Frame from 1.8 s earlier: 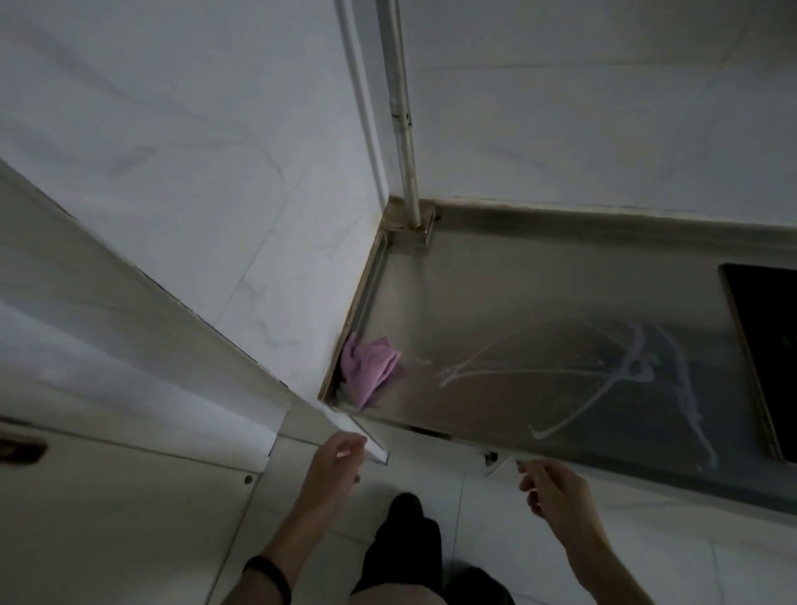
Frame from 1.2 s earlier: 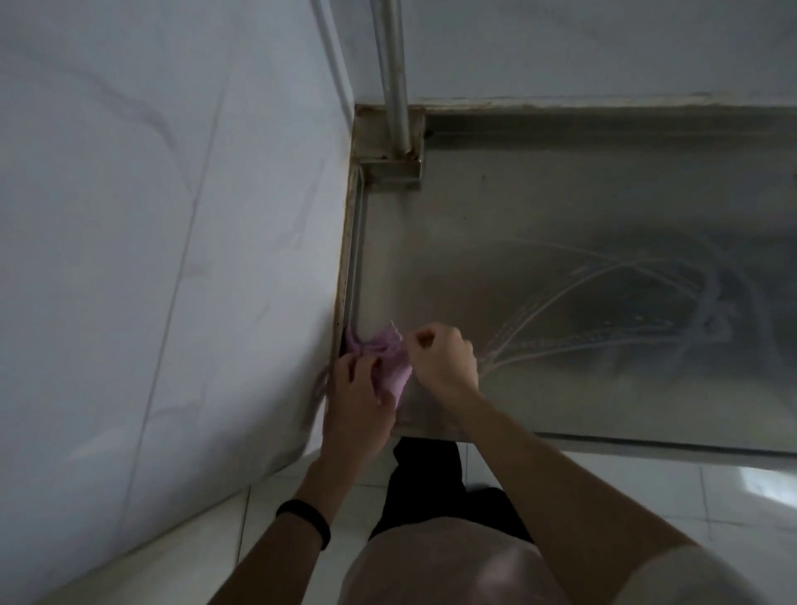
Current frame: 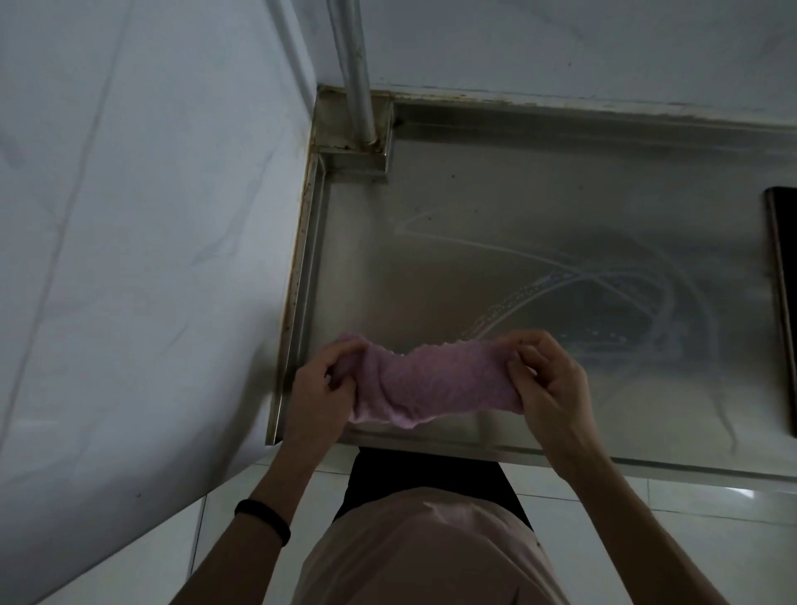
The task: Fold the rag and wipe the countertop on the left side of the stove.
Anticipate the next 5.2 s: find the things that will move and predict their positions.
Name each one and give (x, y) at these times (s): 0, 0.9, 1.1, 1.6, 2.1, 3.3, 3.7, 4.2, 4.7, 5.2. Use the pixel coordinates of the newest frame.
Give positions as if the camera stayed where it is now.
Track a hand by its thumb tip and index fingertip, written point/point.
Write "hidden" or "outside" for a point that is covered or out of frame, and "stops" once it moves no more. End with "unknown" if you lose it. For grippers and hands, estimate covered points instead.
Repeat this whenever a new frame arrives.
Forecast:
pink and grey rag: (428, 380) (445, 363) (439, 360) (440, 360) (448, 380) (432, 341) (382, 335) (372, 294) (383, 241) (402, 349)
left hand: (345, 380)/(365, 347) (380, 372)/(360, 304) (367, 395)/(335, 356) (371, 416)/(360, 386) (346, 407)/(352, 392) (382, 392)/(371, 336) (351, 410)/(331, 355) (343, 380)/(330, 344) (340, 381)/(330, 345) (345, 360)/(336, 334)
right hand: (513, 362)/(497, 352) (518, 326)/(523, 286) (525, 386)/(538, 383) (502, 428)/(512, 437) (532, 430)/(542, 409) (477, 336)/(481, 333) (375, 360)/(367, 335) (354, 312)/(343, 292) (360, 252)/(354, 229) (373, 372)/(366, 349)

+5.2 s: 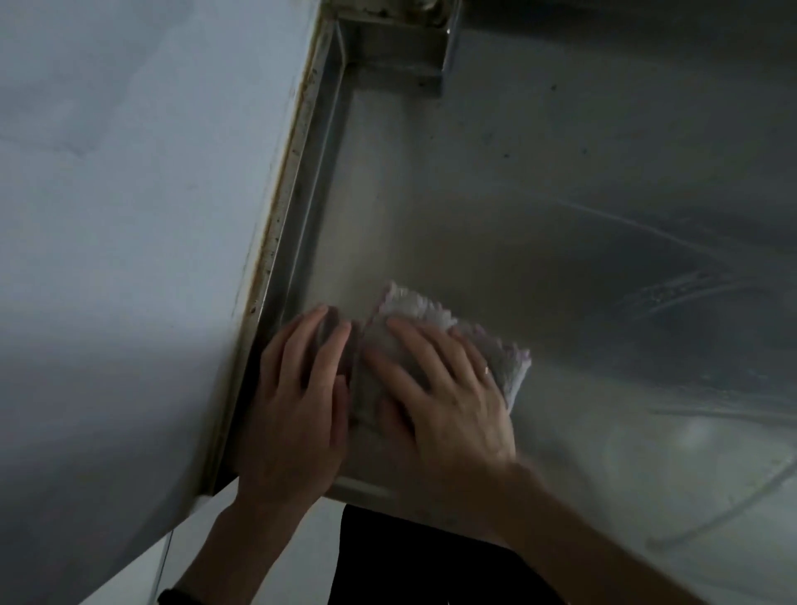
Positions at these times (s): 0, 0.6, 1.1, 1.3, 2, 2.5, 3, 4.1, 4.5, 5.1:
pink and grey rag: (436, 367) (484, 361) (565, 124) (578, 68) (530, 321) (616, 71) (521, 432) (647, 481) (484, 435) (735, 475)
left hand: (343, 372)/(335, 325) (403, 248)/(396, 193) (426, 220)/(421, 174) (424, 220)/(421, 172) (424, 225)/(423, 173) (420, 225)/(423, 171) (427, 223)/(426, 170) (423, 223)/(424, 169) (423, 223)/(424, 167) (483, 229)/(498, 163)
right hand: (385, 391)/(378, 352) (433, 384)/(435, 332) (518, 130)/(522, 87) (532, 69)/(535, 30) (480, 332)/(477, 285) (571, 70)/(575, 28) (473, 442)/(474, 386) (598, 473)/(622, 423) (438, 436)/(456, 379) (669, 474)/(678, 413)

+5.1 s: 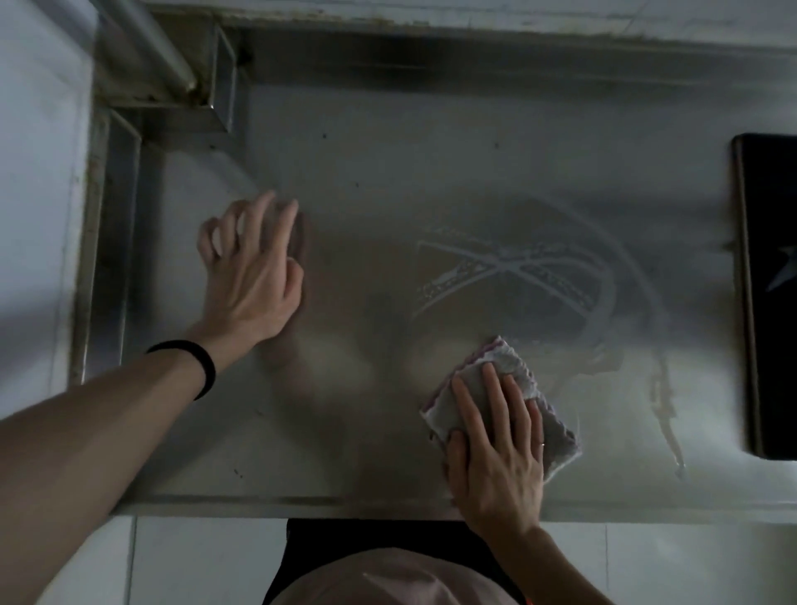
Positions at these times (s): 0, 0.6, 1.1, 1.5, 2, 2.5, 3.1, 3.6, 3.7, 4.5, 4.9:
pink and grey rag: (501, 418) (462, 231) (457, 247) (451, 371) (464, 112) (451, 454) (529, 190) (373, 409) (416, 403) (468, 434) (456, 440)
left hand: (285, 261)/(283, 206) (335, 235)/(327, 184) (334, 236)/(326, 184) (337, 236)/(325, 183) (335, 236)/(324, 185) (339, 235)/(326, 182) (338, 232)/(326, 181) (335, 232)/(324, 183) (334, 235)/(325, 185) (338, 232)/(327, 184) (414, 247)/(419, 183)
right hand: (459, 428)/(463, 379) (422, 238)/(423, 197) (422, 260)/(424, 219) (414, 392)/(402, 347) (426, 118)/(423, 79) (411, 476)/(404, 427) (489, 201)/(489, 158) (333, 416)/(338, 368) (377, 410)/(386, 363) (425, 429)/(452, 384) (414, 443)/(430, 393)

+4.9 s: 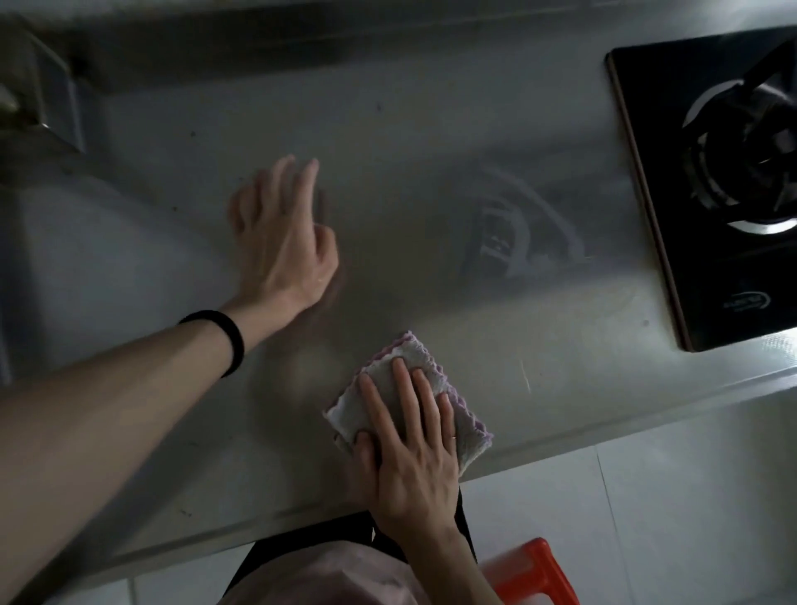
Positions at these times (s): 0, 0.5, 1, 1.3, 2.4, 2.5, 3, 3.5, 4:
pink and grey rag: (407, 415) (564, 380) (507, 187) (476, 81) (463, 77) (480, 120) (555, 257) (545, 78) (616, 353)
left hand: (315, 230)/(303, 163) (394, 202)/(376, 150) (394, 205)/(374, 149) (392, 209)/(373, 157) (393, 211)/(371, 158) (394, 207)/(371, 154) (393, 209)/(374, 149) stops
right hand: (366, 430)/(371, 376) (529, 391)/(539, 340) (467, 209)/(460, 165) (438, 98)/(427, 58) (426, 92)/(411, 55) (444, 135)/(433, 94) (519, 288)/(503, 242) (511, 85)/(503, 46) (579, 377)/(572, 325)

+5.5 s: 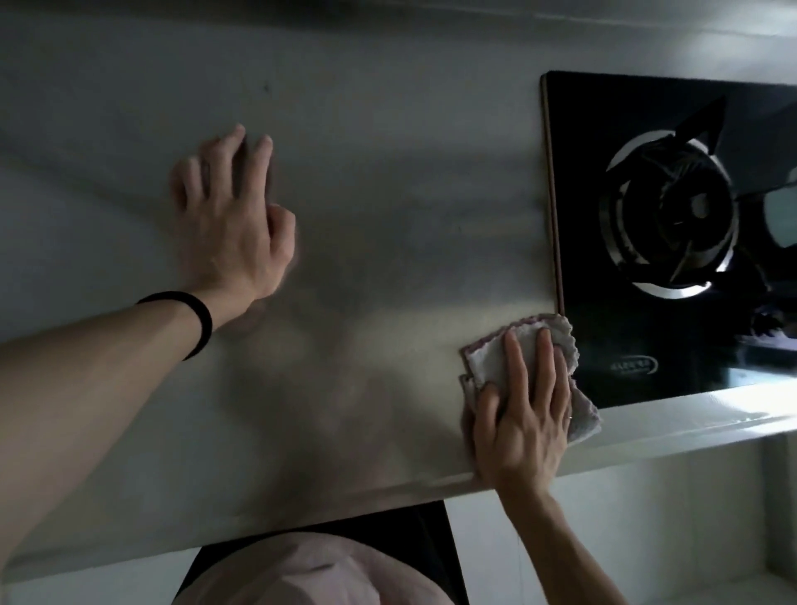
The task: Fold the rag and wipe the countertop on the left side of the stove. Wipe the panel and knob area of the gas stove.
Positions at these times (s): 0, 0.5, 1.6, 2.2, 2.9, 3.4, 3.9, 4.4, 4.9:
pink and grey rag: (528, 384) (530, 364) (499, 294) (518, 253) (556, 433) (393, 452) (661, 428) (582, 438) (662, 428)
left hand: (273, 205)/(256, 136) (396, 202)/(390, 140) (411, 208)/(406, 148) (413, 209)/(408, 150) (413, 208)/(408, 151) (409, 208)/(406, 151) (406, 206)/(407, 149) (430, 217)/(427, 157) (486, 242)/(493, 185)
right hand: (493, 384)/(514, 335) (486, 374)/(505, 319) (456, 308)/(465, 259) (479, 268)/(488, 215) (519, 454)/(525, 404) (356, 486)/(359, 425) (645, 420)/(688, 405) (554, 447)/(581, 417) (682, 425)/(685, 394)

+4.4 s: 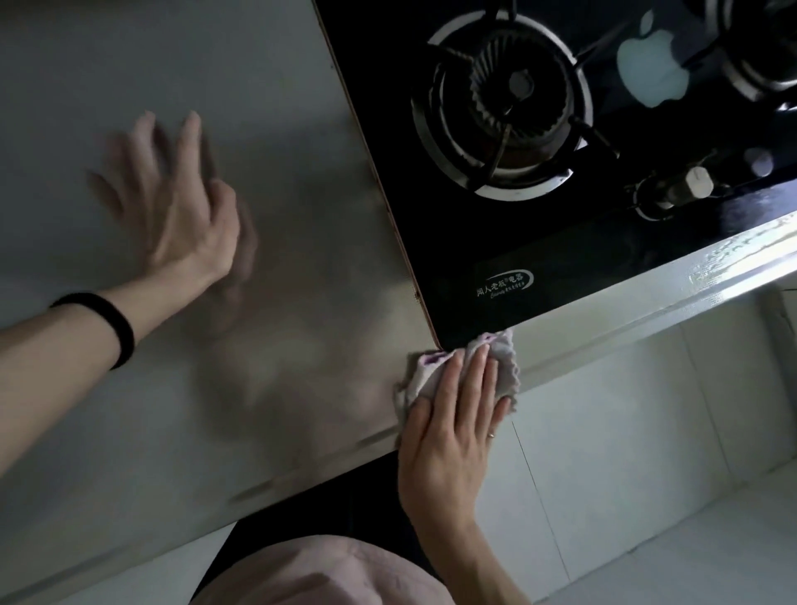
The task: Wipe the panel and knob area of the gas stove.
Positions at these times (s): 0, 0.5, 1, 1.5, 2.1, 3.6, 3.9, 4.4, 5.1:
pink and grey rag: (462, 379) (548, 346) (451, 269) (422, 191) (360, 5) (410, 308) (597, 250) (499, 298) (616, 217)
left hand: (216, 184)/(190, 118) (294, 194)/(281, 129) (293, 195)/(280, 126) (296, 200)/(278, 130) (299, 197)/(279, 129) (298, 196)/(282, 129) (296, 196)/(275, 131) (316, 192)/(286, 128) (420, 188)/(371, 143)
right hand: (429, 398)/(462, 358) (566, 337)/(565, 302) (445, 282)/(456, 218) (389, 212)/(404, 150) outside (379, 341)/(398, 285) (574, 249)/(616, 210) (472, 315)/(488, 258) (587, 220)/(618, 170)

